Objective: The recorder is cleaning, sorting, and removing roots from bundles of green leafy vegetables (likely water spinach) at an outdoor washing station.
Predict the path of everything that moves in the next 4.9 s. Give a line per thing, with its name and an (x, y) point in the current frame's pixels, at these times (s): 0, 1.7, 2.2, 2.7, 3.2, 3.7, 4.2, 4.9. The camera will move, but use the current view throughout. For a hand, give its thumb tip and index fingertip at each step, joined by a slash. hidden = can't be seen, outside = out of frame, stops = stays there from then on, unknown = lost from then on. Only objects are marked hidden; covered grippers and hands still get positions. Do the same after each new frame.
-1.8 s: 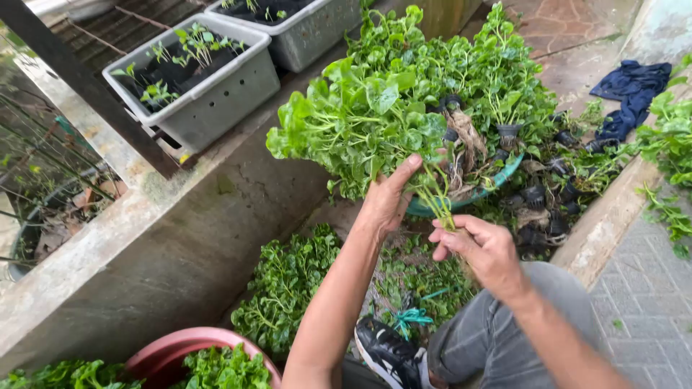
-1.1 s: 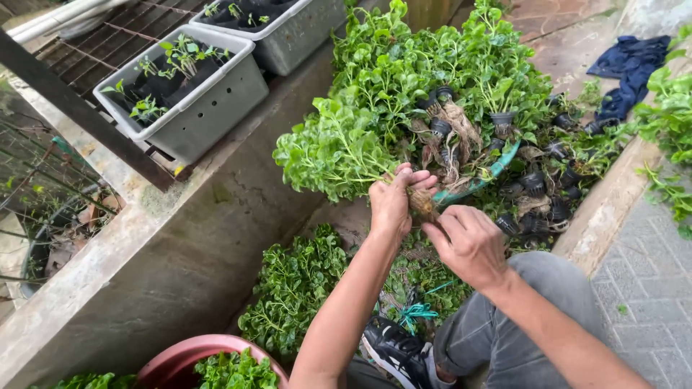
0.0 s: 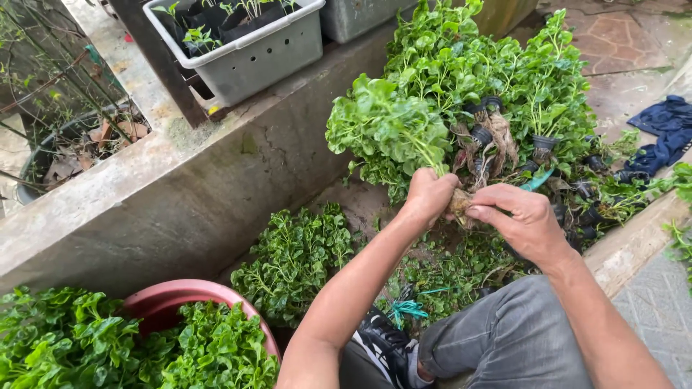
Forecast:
leafy green plant with root plug: (391, 130) (320, 134) (289, 208) (311, 219) (271, 209) (289, 227) hidden hidden
large bundle of leafy greens: (294, 261) (294, 261) (294, 261) (294, 261) (294, 261) (250, 240) (271, 233) (286, 203)
left hand: (457, 178)/(458, 193) (350, 155)/(360, 160) (323, 232)/(331, 240) (341, 304)/(337, 312) (330, 289)/(328, 290) (319, 279)/(321, 285) (318, 268)/(327, 276) (342, 263)/(335, 250)

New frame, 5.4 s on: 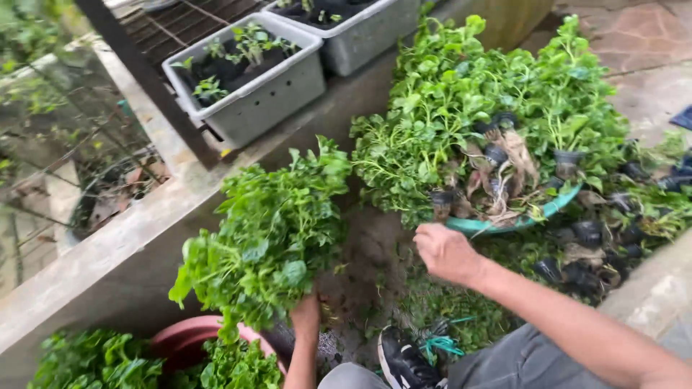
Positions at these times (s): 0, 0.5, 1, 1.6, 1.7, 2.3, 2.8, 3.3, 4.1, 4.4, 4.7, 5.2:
large bundle of leafy greens: (270, 240) (308, 290) stops
leafy green plant with root plug: (402, 164) (401, 144) (452, 125) (633, 77) outside (495, 137) (365, 128) (445, 144) (459, 202) (471, 203) (490, 178) (468, 182)
small black net pot: (441, 202) (462, 190) (488, 176) (557, 234) (552, 235) (525, 238) hidden hidden hidden hidden hidden hidden
right hand: (423, 245)/(418, 235) (422, 183)/(453, 170) (472, 174)/(474, 169) (532, 225)/(548, 200) (533, 225)/(531, 208) (506, 237)/(524, 210) (563, 277)/(566, 262) (449, 217)/(454, 206) (490, 216)/(485, 209) (514, 206)/(510, 198) (547, 200)/(550, 193) (529, 194)/(529, 174)

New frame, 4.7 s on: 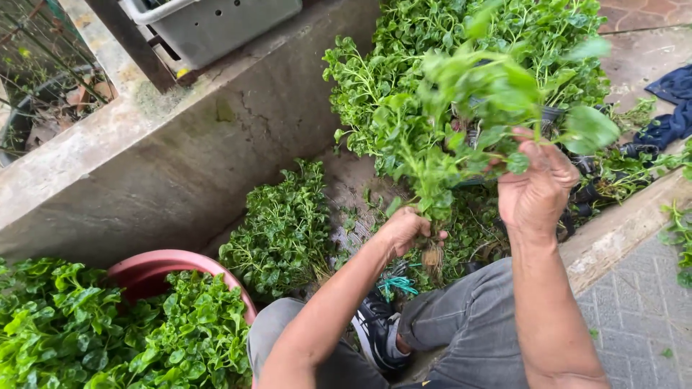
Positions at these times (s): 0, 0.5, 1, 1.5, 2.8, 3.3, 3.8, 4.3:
leafy green plant with root plug: (470, 124) (447, 129) (425, 132) (388, 160) (379, 138) (395, 127) (367, 115) (392, 132)
left hand: (429, 231)/(443, 214) (418, 182)/(428, 177) (426, 209)/(428, 186) (413, 199)/(414, 186) (394, 179)/(385, 149) (410, 168)/(406, 148) (374, 150)/(368, 144) (394, 159)/(385, 149)
right hand: (528, 150)/(532, 143) (511, 144)/(514, 121) (441, 183)/(439, 165) (425, 206)/(426, 190) (426, 208)/(442, 163) (426, 201)/(423, 191) (443, 195)/(434, 180) (427, 207)/(417, 195)

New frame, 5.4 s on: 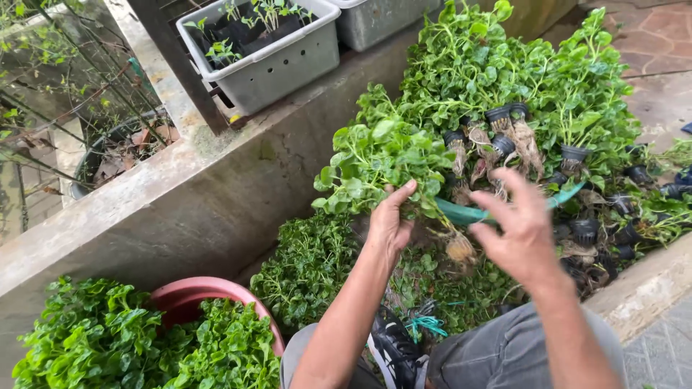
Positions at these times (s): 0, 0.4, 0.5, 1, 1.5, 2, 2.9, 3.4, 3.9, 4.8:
leafy green plant with root plug: (384, 171) (404, 163) (412, 163) (414, 169) (372, 165) (368, 157) (376, 162) (400, 166) (378, 158) (422, 126)
left hand: (411, 184)/(404, 178) (414, 183)/(419, 174) (423, 190)/(428, 177) (441, 205)/(440, 192) (404, 185)/(400, 177) (379, 176)/(388, 173) (393, 186)/(401, 182) (412, 189)/(424, 183) (397, 191)/(403, 169) (427, 197)/(432, 183)
right hand: (470, 222)/(475, 197) (461, 223)/(456, 211) (465, 222)/(460, 211) (457, 236)/(452, 229) (445, 230)/(446, 221) (430, 220)/(422, 211) (422, 231)/(420, 223) (442, 187)/(441, 188) (441, 201)/(437, 196) (459, 188)/(456, 180)

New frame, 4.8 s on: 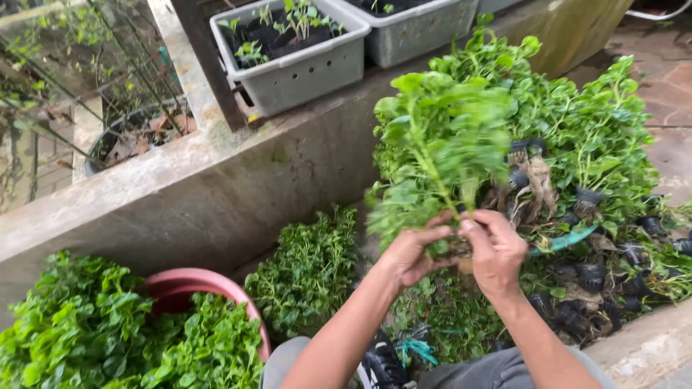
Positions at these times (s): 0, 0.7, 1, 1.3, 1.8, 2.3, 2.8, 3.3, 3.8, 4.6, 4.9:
leafy green plant with root plug: (443, 157) (355, 199) (357, 211) (358, 188) (350, 194) (352, 213) (318, 207) (355, 214) (298, 221) (387, 171) (356, 222)
left hand: (440, 228)/(446, 214) (412, 206)/(417, 196) (420, 214)/(421, 210) (430, 220)/(434, 220) (428, 217)/(431, 218) (422, 216)/(427, 216) (376, 196)/(379, 196) (399, 207)/(407, 204) (334, 200)/(343, 198) (395, 241)/(406, 232) (400, 244)/(411, 232)
right hand: (474, 224)/(472, 215) (436, 250)/(441, 222) (440, 242)/(443, 223) (442, 241)/(443, 231) (452, 236)/(452, 231) (473, 230)/(464, 230) (532, 254)/(543, 249) (439, 254)/(442, 253) (458, 298)/(463, 295) (411, 270)/(404, 252) (422, 264)/(411, 258)

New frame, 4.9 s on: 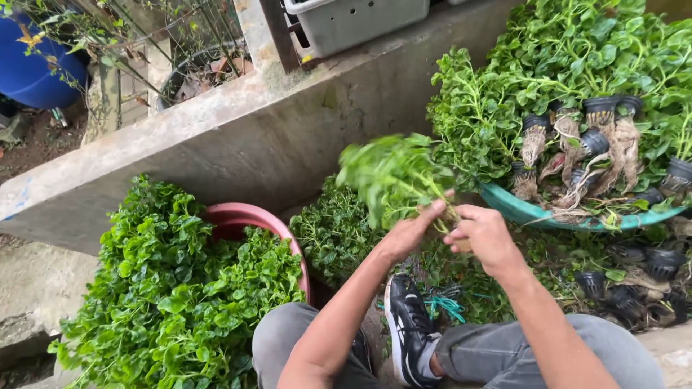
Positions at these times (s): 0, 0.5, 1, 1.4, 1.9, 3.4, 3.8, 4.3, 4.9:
large bundle of leafy greens: (337, 232) (337, 232) (337, 232) (337, 232) (337, 232) (328, 221) (337, 216) (382, 214) (386, 208)
leafy green plant with root plug: (395, 178) (451, 140) (414, 166) (424, 168) (391, 210) (400, 173) (347, 134) (394, 213) hidden
left hand: (437, 203)/(449, 194) (419, 226)/(430, 219) (440, 195)/(436, 182) (423, 206)/(424, 205) (418, 217)/(447, 223) (355, 253)/(365, 251) (379, 247)/(391, 245) (413, 253)/(418, 257) (419, 234)/(422, 239)
right hand: (457, 228)/(446, 221) (494, 204)/(482, 197) (475, 218)/(464, 214) (486, 217)/(472, 212) (434, 244)/(437, 237) (429, 212)/(425, 215) (380, 162)/(375, 161) (408, 243)/(412, 252) (421, 252)/(426, 242)

